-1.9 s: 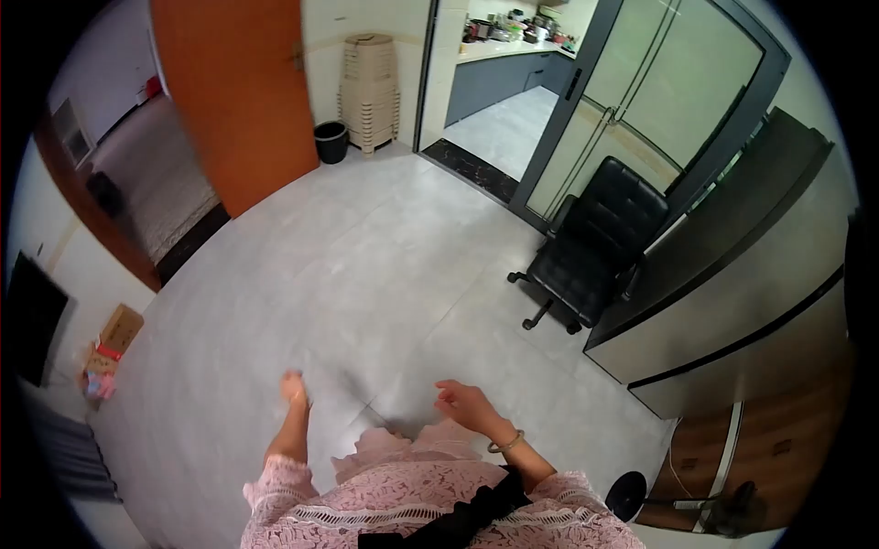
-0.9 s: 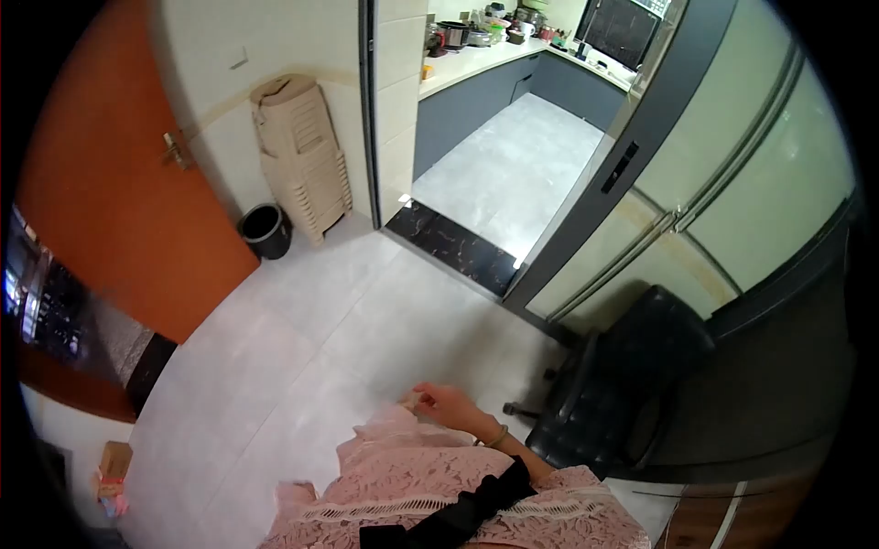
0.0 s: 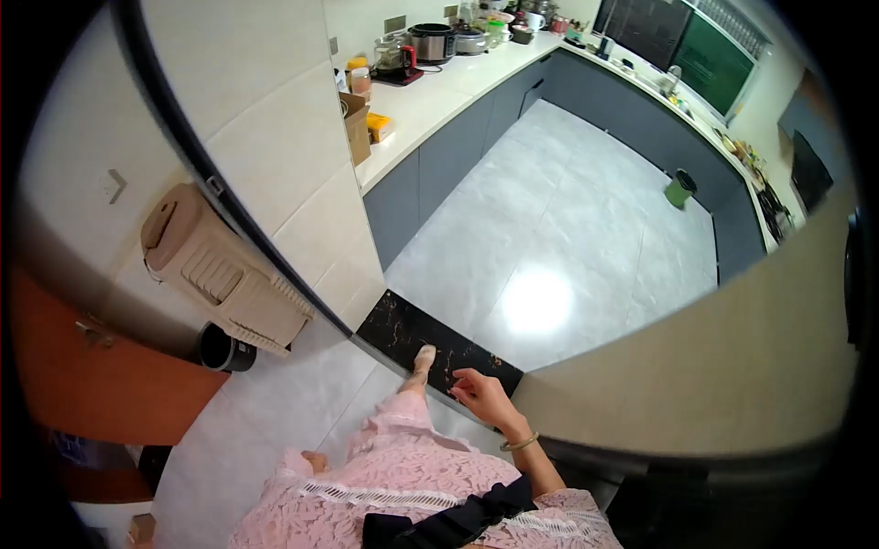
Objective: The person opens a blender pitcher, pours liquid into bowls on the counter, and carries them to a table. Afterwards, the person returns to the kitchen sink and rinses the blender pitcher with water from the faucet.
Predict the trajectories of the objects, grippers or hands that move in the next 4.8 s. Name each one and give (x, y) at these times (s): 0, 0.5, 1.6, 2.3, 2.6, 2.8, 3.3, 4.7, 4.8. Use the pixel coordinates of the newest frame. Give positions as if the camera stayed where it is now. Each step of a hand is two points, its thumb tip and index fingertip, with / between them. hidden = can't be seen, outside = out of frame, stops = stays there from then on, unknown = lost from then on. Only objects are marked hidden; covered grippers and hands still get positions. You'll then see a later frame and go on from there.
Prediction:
left hand: (328, 440)/(327, 442) (441, 220)/(441, 218) (487, 147)/(488, 148) (529, 128)/(530, 129) (546, 128)/(546, 128) (558, 121)/(558, 121) (609, 88)/(609, 89) (619, 72)/(618, 77) (620, 74)/(619, 78)
right hand: (455, 392)/(457, 378) (503, 218)/(504, 211) (570, 103)/(571, 103) (611, 93)/(612, 93) (612, 87)/(612, 87) (620, 85)/(621, 86) (632, 87)/(633, 89) (629, 76)/(627, 79) (629, 78)/(626, 79)

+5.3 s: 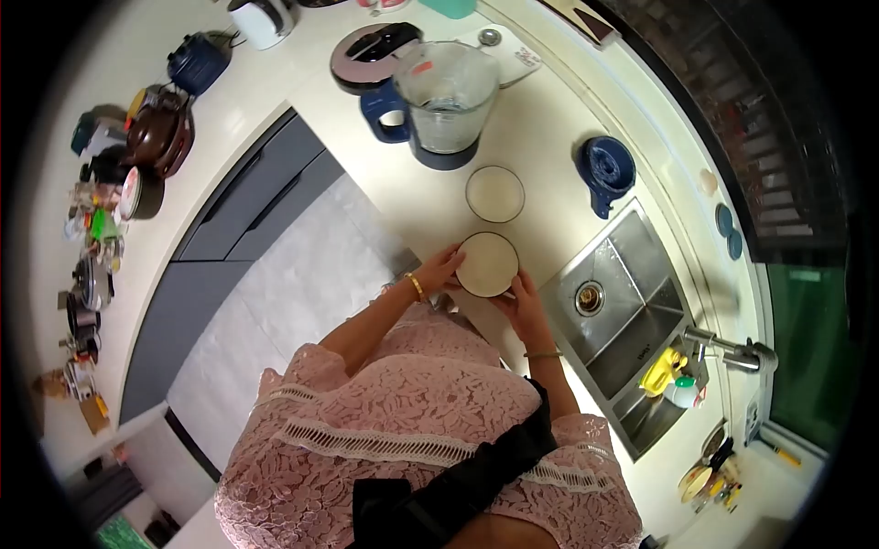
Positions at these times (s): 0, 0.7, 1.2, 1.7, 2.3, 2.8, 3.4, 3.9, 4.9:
white bowl with dark rim: (486, 264) (280, 281) (177, 315) (145, 401) (152, 426) (149, 422) (146, 415) (145, 425) (140, 440)
left hand: (464, 254)/(467, 251) (261, 286)/(271, 277) (168, 332)/(181, 325) (147, 419)/(158, 409) (155, 440)/(163, 431) (153, 436)/(161, 429) (148, 425)/(155, 422) (147, 435)/(152, 430) (143, 448)/(147, 444)
right hand: (517, 275)/(509, 263) (301, 269)/(302, 258) (180, 290)/(188, 280) (135, 381)/(143, 374) (143, 409)/(150, 409) (142, 409)/(148, 409) (139, 403)/(145, 405) (139, 416)/(144, 416) (135, 434)/(139, 434)

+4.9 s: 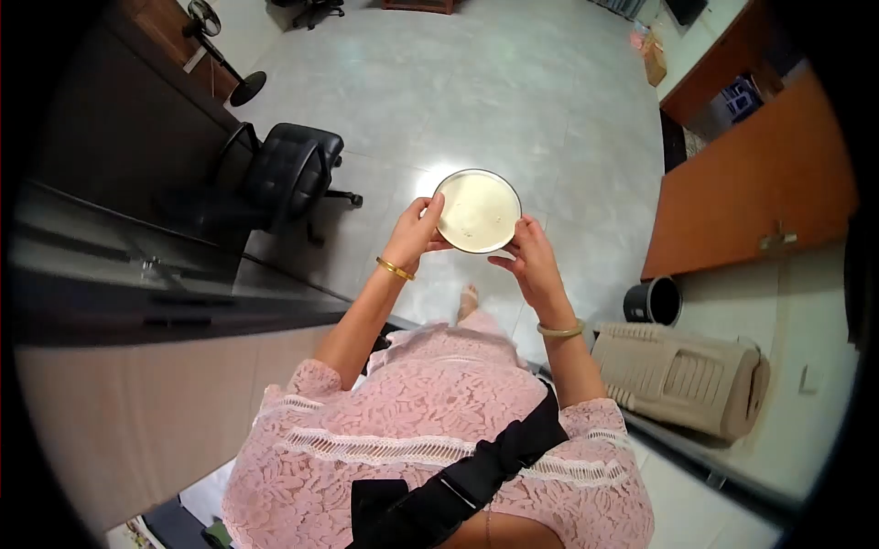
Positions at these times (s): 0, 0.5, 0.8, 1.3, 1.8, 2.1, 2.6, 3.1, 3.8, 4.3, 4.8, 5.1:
white bowl with dark rim: (478, 211) (576, 52) outside outside outside outside outside outside outside outside outside outside
left hand: (437, 192)/(448, 203) (531, 65)/(527, 86) (558, 10)/(555, 23) outside outside outside outside outside outside outside outside outside
right hand: (521, 220)/(507, 215) (589, 89)/(574, 93) (606, 28)/(595, 33) outside outside outside outside outside outside outside outside outside

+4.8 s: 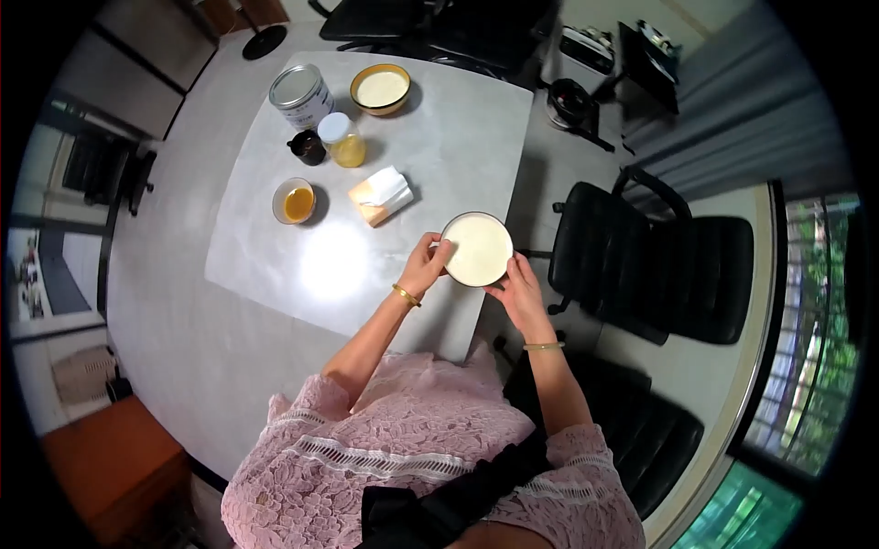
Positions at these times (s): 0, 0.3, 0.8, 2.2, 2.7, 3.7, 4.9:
white bowl with dark rim: (475, 248) (486, 207) (467, 186) (460, 185) (460, 185) hidden hidden
left hand: (450, 242)/(450, 242) (454, 216)/(455, 218) (445, 204)/(445, 207) (267, 447)/(286, 458) (178, 412)/(190, 424) (111, 328)/(115, 328) (73, 273)/(77, 274)
right hand: (513, 259)/(503, 251) (514, 216)/(506, 210) (493, 194)/(486, 194) (268, 416)/(282, 430) (198, 340)/(201, 336) (92, 235)/(94, 241) (71, 217)/(71, 218)

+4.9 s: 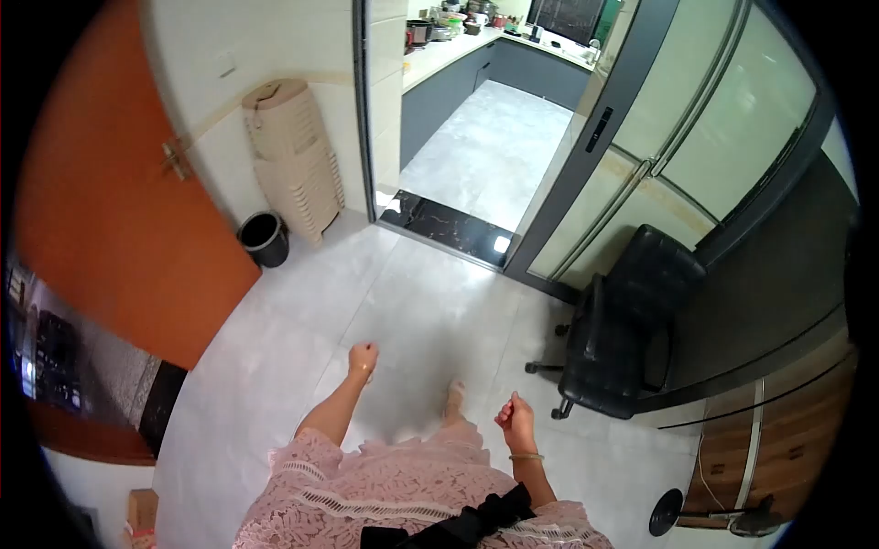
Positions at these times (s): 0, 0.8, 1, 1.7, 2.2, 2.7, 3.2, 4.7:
left hand: (376, 340)/(375, 350) (366, 270)/(364, 280) (390, 209)/(387, 217) (415, 160)/(412, 166) (451, 97)/(448, 101) (486, 88)/(482, 92) (481, 89)/(480, 92) (523, 74)/(521, 74)
right hand: (513, 391)/(509, 405) (490, 169)/(490, 175) (491, 131)/(491, 137) (514, 100)/(512, 100) (518, 77)/(515, 78) (541, 82)/(539, 82) (545, 70)/(543, 71) (558, 56)/(559, 58)

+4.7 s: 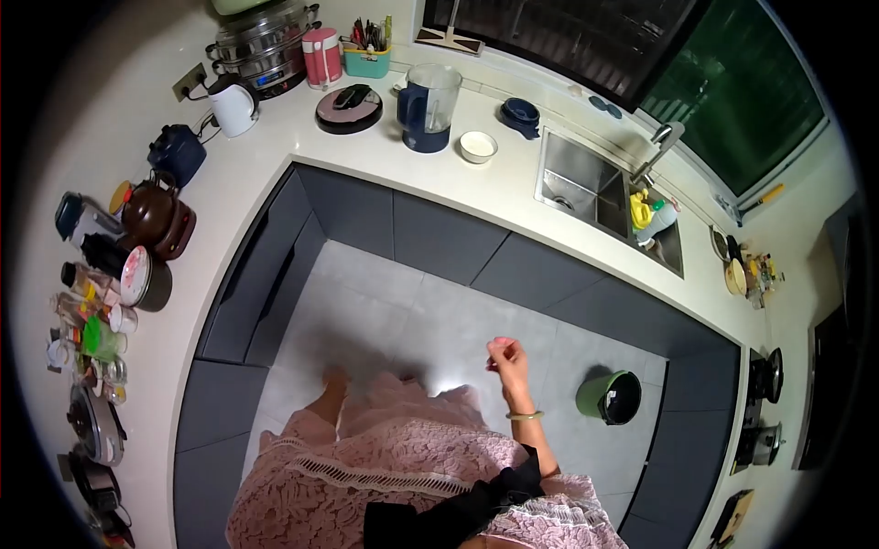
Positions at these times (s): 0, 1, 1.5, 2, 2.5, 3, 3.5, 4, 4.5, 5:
clear blender pitcher with blue handle: (429, 110) (429, 110) (429, 110) (429, 110) (434, 99) (449, 86) (465, 82) (562, 105) (608, 152) (633, 169)
left hand: (347, 381)/(341, 379) (385, 212)/(384, 214) (403, 162)/(406, 164) (403, 147)/(402, 148) (423, 117)/(407, 106) (432, 84)/(421, 83) (443, 70)/(440, 61) (544, 87)/(542, 83) (605, 142)/(598, 140) (634, 164)/(629, 165)
right hand: (490, 345)/(495, 342) (466, 154)/(482, 124) unknown

